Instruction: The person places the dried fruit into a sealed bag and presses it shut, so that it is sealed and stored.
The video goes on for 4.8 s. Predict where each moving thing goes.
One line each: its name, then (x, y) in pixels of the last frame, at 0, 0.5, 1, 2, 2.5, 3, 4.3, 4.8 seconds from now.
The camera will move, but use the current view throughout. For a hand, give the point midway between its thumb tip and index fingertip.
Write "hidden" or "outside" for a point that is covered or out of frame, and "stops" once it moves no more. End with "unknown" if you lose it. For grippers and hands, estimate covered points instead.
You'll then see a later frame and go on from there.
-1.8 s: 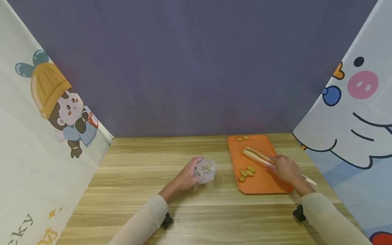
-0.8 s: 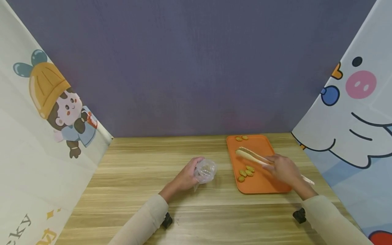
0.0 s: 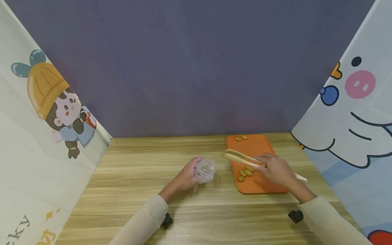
cream tongs: (256, 163) (252, 165) (246, 166) (244, 166) (251, 159) (261, 151) (267, 147) (267, 148)
yellow dried fruit: (224, 153) (218, 157) (212, 160) hidden hidden hidden hidden hidden
right hand: (257, 165) (253, 167) (247, 169) (242, 168) (251, 161) (261, 152) (268, 147) (270, 148)

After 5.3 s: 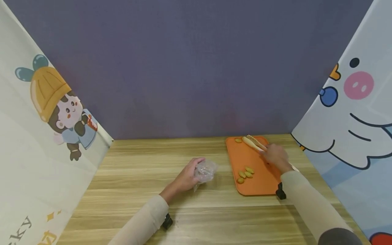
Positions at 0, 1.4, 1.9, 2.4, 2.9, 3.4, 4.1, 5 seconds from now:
cream tongs: (263, 150) (268, 154) (266, 157) (263, 159) (261, 161) (257, 162) (252, 164) (243, 167)
yellow dried fruit: (244, 139) (247, 140) (242, 143) (237, 145) (233, 147) (227, 150) (220, 154) (209, 160)
right hand: (267, 153) (269, 153) (267, 158) (264, 160) (262, 162) (258, 165) (253, 167) (244, 169)

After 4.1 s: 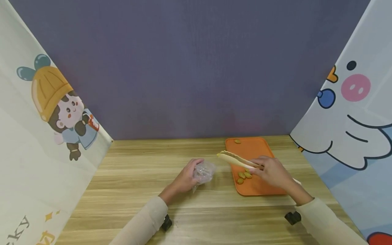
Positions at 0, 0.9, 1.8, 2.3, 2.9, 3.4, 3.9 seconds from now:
cream tongs: (251, 165) (243, 167) (246, 163) (251, 155) (255, 153) (258, 152) (259, 152)
yellow dried fruit: (220, 154) (208, 159) hidden hidden hidden hidden hidden
right hand: (252, 167) (243, 170) (245, 164) (252, 157) (255, 153) (258, 153) (259, 152)

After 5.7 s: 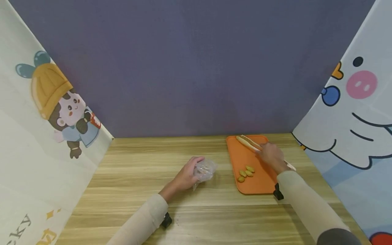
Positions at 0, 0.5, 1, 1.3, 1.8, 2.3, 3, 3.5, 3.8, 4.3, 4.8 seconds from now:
cream tongs: (259, 148) (259, 149) (260, 150) (261, 151) (261, 155) (259, 158) (255, 163) (252, 164) (249, 166) (245, 168) (243, 166)
yellow dried fruit: (238, 137) (237, 137) (239, 137) (239, 138) (237, 140) (232, 144) (224, 150) (219, 153) (215, 158) (211, 161) hidden
right hand: (260, 149) (261, 150) (261, 151) (262, 152) (262, 155) (262, 160) (257, 165) (254, 168) (251, 170) (247, 170) (245, 169)

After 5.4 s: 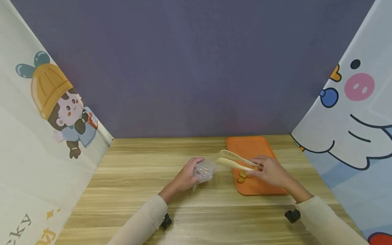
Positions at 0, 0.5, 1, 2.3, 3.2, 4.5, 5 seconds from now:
cream tongs: (251, 166) (259, 167) (268, 169) (282, 177) (282, 177) (273, 173) (267, 171)
yellow dried fruit: (250, 170) (250, 170) (250, 170) (248, 169) (246, 168) (239, 164) (233, 163)
right hand: (250, 168) (257, 169) (267, 171) (281, 180) (280, 179) (272, 175) (267, 173)

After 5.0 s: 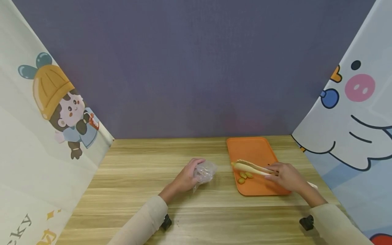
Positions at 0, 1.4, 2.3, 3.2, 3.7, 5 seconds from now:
cream tongs: (268, 172) (255, 169) (243, 167) (256, 168) (265, 171) (280, 179)
yellow dried fruit: (233, 164) (219, 164) hidden hidden hidden hidden
right hand: (268, 174) (255, 172) (243, 169) (254, 169) (262, 172) (278, 181)

